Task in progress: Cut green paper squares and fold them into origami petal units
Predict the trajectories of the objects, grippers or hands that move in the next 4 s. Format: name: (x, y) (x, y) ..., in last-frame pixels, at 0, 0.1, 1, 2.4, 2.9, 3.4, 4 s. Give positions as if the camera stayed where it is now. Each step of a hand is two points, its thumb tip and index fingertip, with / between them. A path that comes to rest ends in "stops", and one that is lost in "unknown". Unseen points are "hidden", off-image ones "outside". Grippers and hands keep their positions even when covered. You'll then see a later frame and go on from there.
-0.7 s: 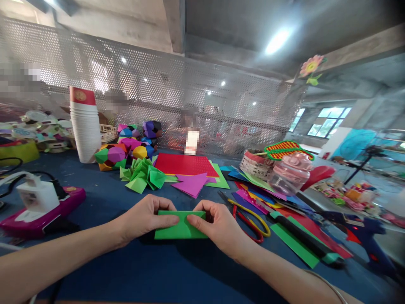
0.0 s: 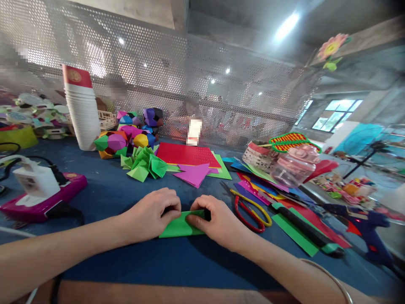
left hand: (177, 212)/(173, 220) (177, 211)/(173, 220) (181, 216)/(190, 224) (175, 245)/(188, 241) (169, 259)/(190, 238) (143, 265)/(173, 238) (181, 228)/(185, 230)
right hand: (189, 218)/(192, 218) (189, 218)/(189, 216) (190, 214)/(192, 218) (212, 229)/(201, 204) (210, 243)/(189, 239) (212, 242)/(189, 239) (224, 218)/(211, 209)

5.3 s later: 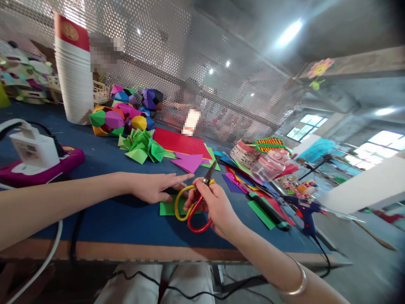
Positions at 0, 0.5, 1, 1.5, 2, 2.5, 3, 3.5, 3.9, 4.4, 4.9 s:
green paper square: (176, 205) (178, 205) (172, 206) (172, 203) (179, 206) (178, 205) (178, 206) (180, 205) (181, 204) (172, 202) (180, 191)
scissors with red and yellow handles: (197, 201) (205, 202) (183, 202) (182, 202) (212, 202) (194, 203) (205, 202) (231, 192) (237, 185) stops
left hand: (170, 199)/(196, 177) (172, 199)/(196, 177) (165, 193)/(191, 185) (169, 190)/(192, 183) (173, 192)/(198, 178) (171, 191)/(195, 177) (172, 191)/(196, 176) (173, 192)/(198, 175) (172, 189)/(195, 168) (184, 171)/(187, 162) (191, 183)/(197, 178)
right hand: (193, 178)/(193, 185) (200, 181)/(201, 186) (183, 181)/(182, 184) (182, 181)/(180, 183) (209, 184)/(210, 188) (195, 183)/(194, 185) (204, 183)/(204, 187) (226, 179)/(225, 185) (219, 184)/(219, 175) (181, 192)/(182, 190) (196, 175)/(191, 177)

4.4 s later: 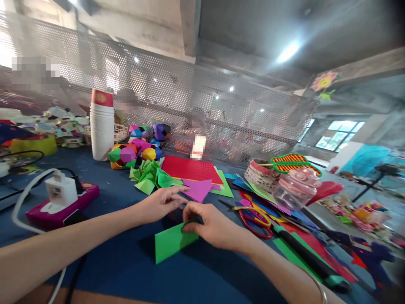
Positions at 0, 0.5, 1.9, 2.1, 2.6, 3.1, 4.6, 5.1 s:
green paper square: (176, 241) (182, 227) (182, 204) (178, 205) (183, 220) (190, 227) stops
left hand: (188, 203)/(192, 191) (190, 220)/(202, 210) (181, 199)/(188, 190) (181, 199)/(187, 190) (182, 218)/(186, 196) (171, 240)/(188, 256) unknown
right hand: (185, 227)/(186, 225) (198, 209)/(193, 211) (203, 213)/(194, 196) (197, 224)/(185, 212) (197, 239)/(191, 244) (203, 248)/(197, 256) (195, 238)/(196, 224) (198, 238)/(197, 225)

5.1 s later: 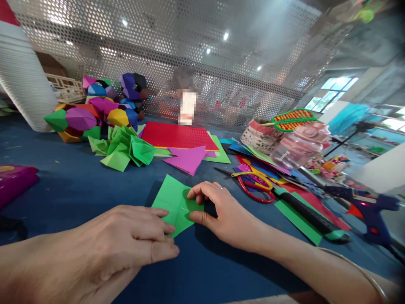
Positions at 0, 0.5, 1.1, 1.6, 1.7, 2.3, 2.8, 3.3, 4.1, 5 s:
green paper square: (177, 205) (177, 205) (175, 216) (179, 215) (179, 215) (179, 215) (178, 213) (174, 213) (174, 212) (171, 215)
left hand: (152, 270)/(197, 257) (132, 235)/(180, 220) (165, 230)/(169, 250) (171, 221)/(167, 232) (170, 222)/(167, 233) (169, 226)/(163, 234) (165, 225)/(161, 231) (165, 223)/(146, 222) (166, 218)/(148, 223) (166, 220)/(142, 210)
right hand: (190, 215)/(189, 201) (195, 211)/(183, 214) (196, 241)/(173, 249) (197, 251)/(175, 262) (198, 250)/(176, 262) (197, 260)/(174, 264) (198, 256)/(167, 260) (194, 259)/(165, 259) (194, 257)/(166, 257) (191, 265)/(168, 264)

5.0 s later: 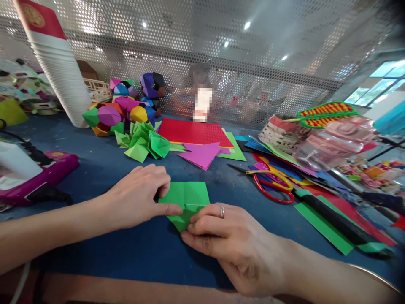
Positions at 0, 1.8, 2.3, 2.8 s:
green paper square: (184, 203) (185, 206) (185, 209) (195, 193)
right hand: (202, 249)/(181, 245) (216, 190)/(195, 184) (215, 192)/(198, 178) (216, 196)/(212, 202)

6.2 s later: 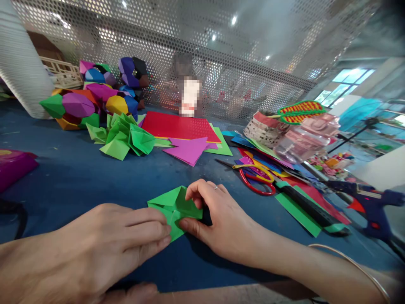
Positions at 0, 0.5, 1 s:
green paper square: (175, 212) (177, 210) (187, 214)
right hand: (182, 221)/(187, 203) (197, 209)/(194, 190) (214, 217)/(189, 203)

